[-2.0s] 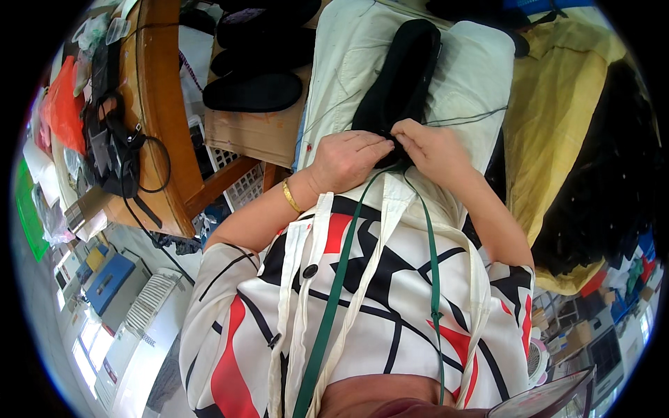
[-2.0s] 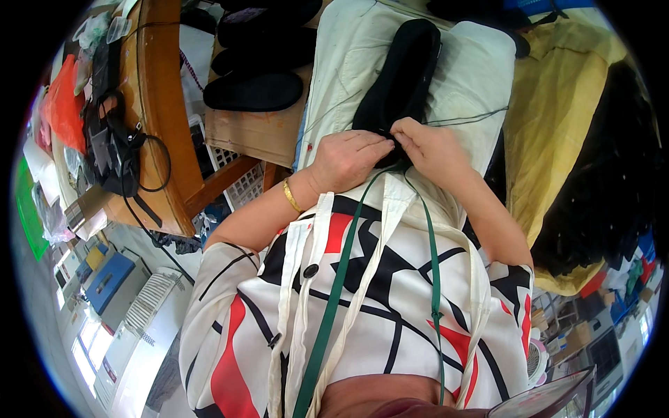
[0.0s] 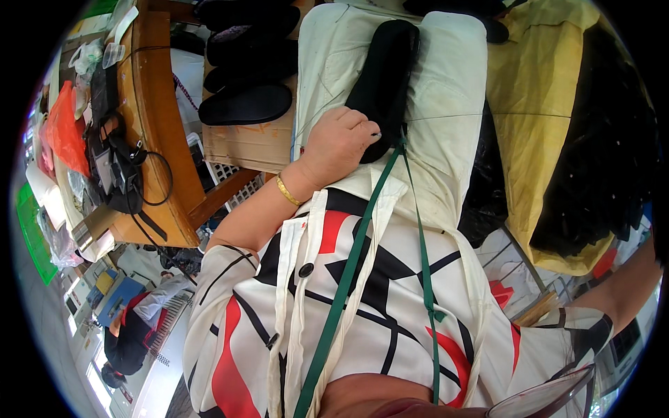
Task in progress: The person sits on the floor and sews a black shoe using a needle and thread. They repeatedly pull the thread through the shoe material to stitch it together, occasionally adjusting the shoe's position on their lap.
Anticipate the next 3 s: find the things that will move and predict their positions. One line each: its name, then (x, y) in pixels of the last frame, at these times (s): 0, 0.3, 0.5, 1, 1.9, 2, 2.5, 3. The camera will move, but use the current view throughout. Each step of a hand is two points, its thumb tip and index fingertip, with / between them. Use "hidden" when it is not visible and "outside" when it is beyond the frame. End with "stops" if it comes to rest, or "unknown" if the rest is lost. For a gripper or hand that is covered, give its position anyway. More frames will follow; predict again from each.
needle with black thread: hidden hidden (456, 77) (450, 97) (447, 97) (446, 97) (446, 97) (453, 86)

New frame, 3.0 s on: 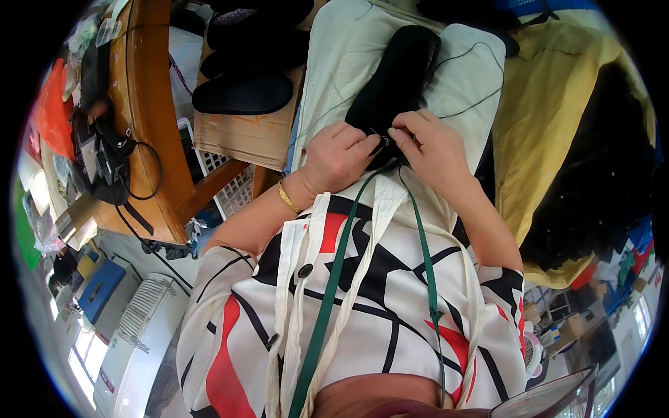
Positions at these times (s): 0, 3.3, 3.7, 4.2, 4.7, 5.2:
black cloth shoe: (393, 92) (338, 102) (350, 93) (358, 89) stops
needle with black thread: (468, 107) (536, 83) (507, 95) (459, 55) (453, 56) (459, 56)
left hand: (369, 151)/(378, 140) (342, 30)/(349, 20) (339, 44)/(322, 45) (354, 78)/(345, 64) (354, 76)/(348, 69) (357, 73)/(354, 53)

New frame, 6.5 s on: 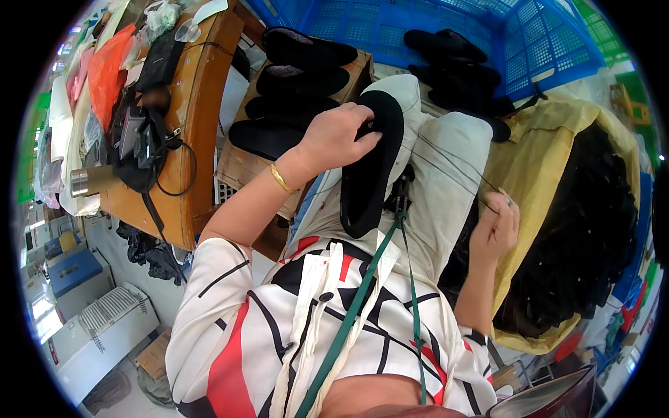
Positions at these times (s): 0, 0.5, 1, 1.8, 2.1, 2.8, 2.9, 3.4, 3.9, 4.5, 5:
needle with black thread: (455, 167) (450, 182) (444, 177) (442, 178) (443, 178) (445, 180) (445, 179) (446, 179) (446, 178) (454, 181) (474, 139)
left hand: (377, 136)/(369, 121) (376, 119)/(359, 110) (369, 121)/(363, 119) (367, 120)/(362, 127) (367, 121)/(364, 127) (370, 122)/(368, 127) (371, 122)/(368, 127) (370, 121)/(370, 126) (370, 121)/(372, 127) (372, 114)/(371, 130) (373, 117)/(364, 130)
right hand: (492, 201)/(491, 197) (468, 204)/(471, 194) (381, 143)/(378, 143) (378, 148)/(377, 145) (379, 142)/(382, 140) (384, 143)/(383, 139) (385, 145)/(384, 140) (384, 142)/(385, 139) (383, 134)/(391, 127) (383, 116)/(387, 118) (541, 144)/(544, 150)

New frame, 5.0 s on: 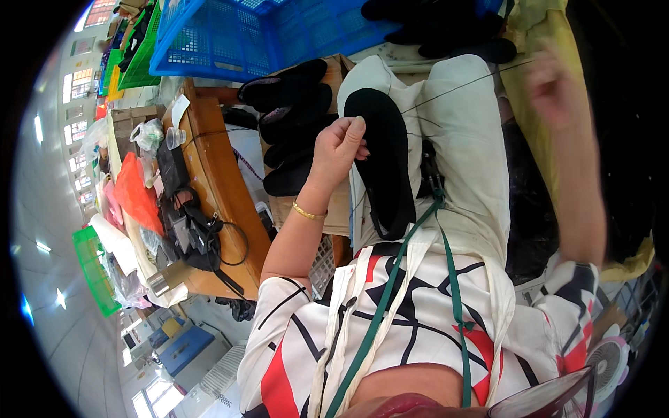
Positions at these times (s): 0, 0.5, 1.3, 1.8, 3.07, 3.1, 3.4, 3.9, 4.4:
black cloth shoe: (383, 164) (387, 161) (386, 160) (389, 160) (414, 205) (414, 204) (413, 203) (414, 205) (405, 209)
needle with black thread: (470, 82) (519, 113) (463, 79) (389, 129) (489, 165) (487, 168) (517, 185) (463, 173) (490, 165)
left hand: (359, 119)/(363, 133) (366, 123)/(359, 113) (370, 141)/(362, 116) (375, 140)/(371, 119) (438, 165)/(429, 167) (446, 167)/(433, 176) (428, 167)/(424, 169) (420, 168)/(415, 174) (416, 168)/(415, 172)

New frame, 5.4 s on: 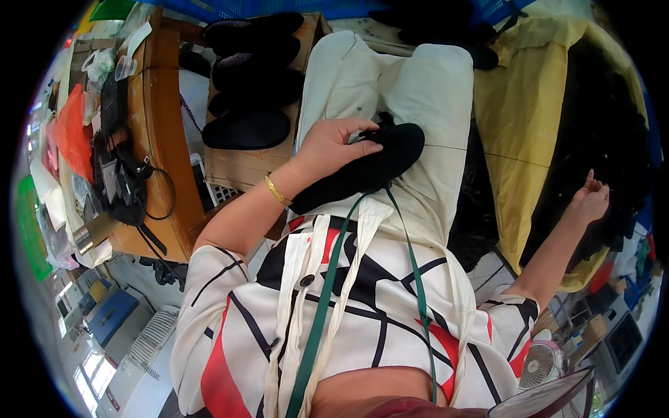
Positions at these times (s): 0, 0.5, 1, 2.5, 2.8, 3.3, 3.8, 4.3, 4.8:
black cloth shoe: (361, 167) (361, 164) (360, 163) (365, 162) (373, 162) (357, 161) (369, 163) (362, 163) (356, 157)
needle with black thread: (497, 156) (501, 194) (437, 146) (489, 124) (516, 160) (522, 131) (543, 135) (526, 137) (457, 114)
left hand: (376, 143)/(374, 134) (374, 139)/(366, 134) (371, 125)/(366, 132) (373, 149)/(370, 147) (373, 146)/(371, 145) (378, 129)/(373, 130) (393, 139)/(391, 138) (385, 133)/(381, 131) (375, 113)/(374, 115)
right hand: (605, 185)/(602, 181) (617, 232)/(615, 235) (442, 156)/(444, 137) (572, 127)/(572, 130) (614, 194)/(611, 191) (651, 207)/(648, 208) unknown

